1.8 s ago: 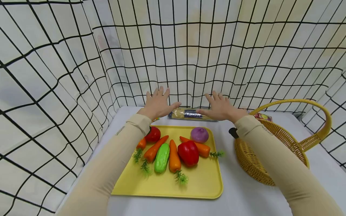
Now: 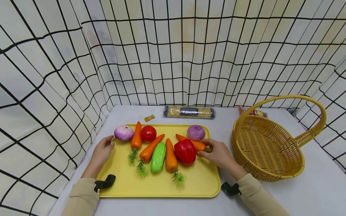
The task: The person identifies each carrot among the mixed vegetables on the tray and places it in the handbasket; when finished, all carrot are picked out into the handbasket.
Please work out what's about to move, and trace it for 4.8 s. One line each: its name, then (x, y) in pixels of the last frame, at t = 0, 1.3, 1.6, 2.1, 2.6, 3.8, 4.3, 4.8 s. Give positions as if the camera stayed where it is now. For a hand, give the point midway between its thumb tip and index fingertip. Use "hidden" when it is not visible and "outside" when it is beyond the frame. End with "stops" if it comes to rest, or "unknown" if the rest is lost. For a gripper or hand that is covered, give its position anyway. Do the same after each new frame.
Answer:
orange carrot with green top: (195, 144) (201, 138) (208, 136) (226, 139) (245, 136) (263, 136) (256, 139) (251, 143)
right hand: (192, 147) (203, 141) (210, 140) (231, 137) (252, 135) (264, 134) (256, 139) (248, 146)

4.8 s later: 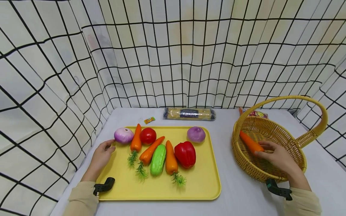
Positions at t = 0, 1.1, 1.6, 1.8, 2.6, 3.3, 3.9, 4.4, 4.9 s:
orange carrot with green top: (171, 159) (171, 159) (171, 159) (171, 159) (172, 158) (173, 157) (174, 158) (178, 157) (189, 148)
right hand: (249, 147) (215, 141) (180, 153) (171, 157) (164, 161) (164, 163) (166, 166) (172, 163) (188, 154)

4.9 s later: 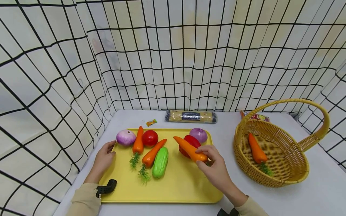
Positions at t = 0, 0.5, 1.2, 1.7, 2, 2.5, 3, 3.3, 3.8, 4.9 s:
orange carrot with green top: (191, 150) (207, 141) (226, 140) (242, 142) (250, 142) (269, 141) (274, 139) (272, 138) (273, 145) (266, 152)
right hand: (189, 156) (204, 150) (229, 142) (248, 140) (258, 140) (277, 139) (279, 139) (271, 139) (270, 143) (265, 142)

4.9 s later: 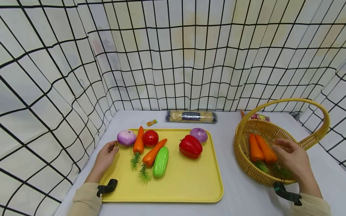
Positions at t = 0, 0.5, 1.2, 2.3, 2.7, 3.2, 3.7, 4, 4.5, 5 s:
orange carrot with green top: (154, 153) (154, 153) (154, 153) (154, 153) (154, 152) (154, 152) (155, 154) (157, 155) (158, 157) (164, 148)
right hand: (265, 142) (244, 137) (176, 151) (133, 155) (137, 154) (140, 152) (142, 159) (144, 161) (145, 166) (153, 154)

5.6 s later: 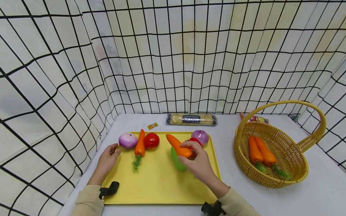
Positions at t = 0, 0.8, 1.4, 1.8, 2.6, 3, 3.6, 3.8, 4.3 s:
orange carrot with green top: (179, 147) (210, 143) (228, 145) (243, 143) (274, 142) (265, 141) (256, 145) (254, 146) (249, 154)
right hand: (173, 150) (209, 144) (232, 140) (248, 138) (282, 137) (265, 139) (253, 145) (249, 147) (246, 148)

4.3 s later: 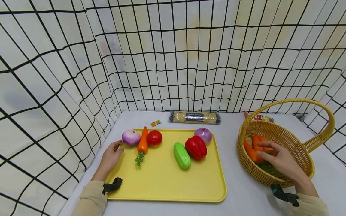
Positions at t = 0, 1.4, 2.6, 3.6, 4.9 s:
orange carrot with green top: (143, 142) (143, 142) (145, 140) (146, 147) (171, 138)
right hand: (250, 147) (160, 148) (132, 140) (137, 155) (166, 140)

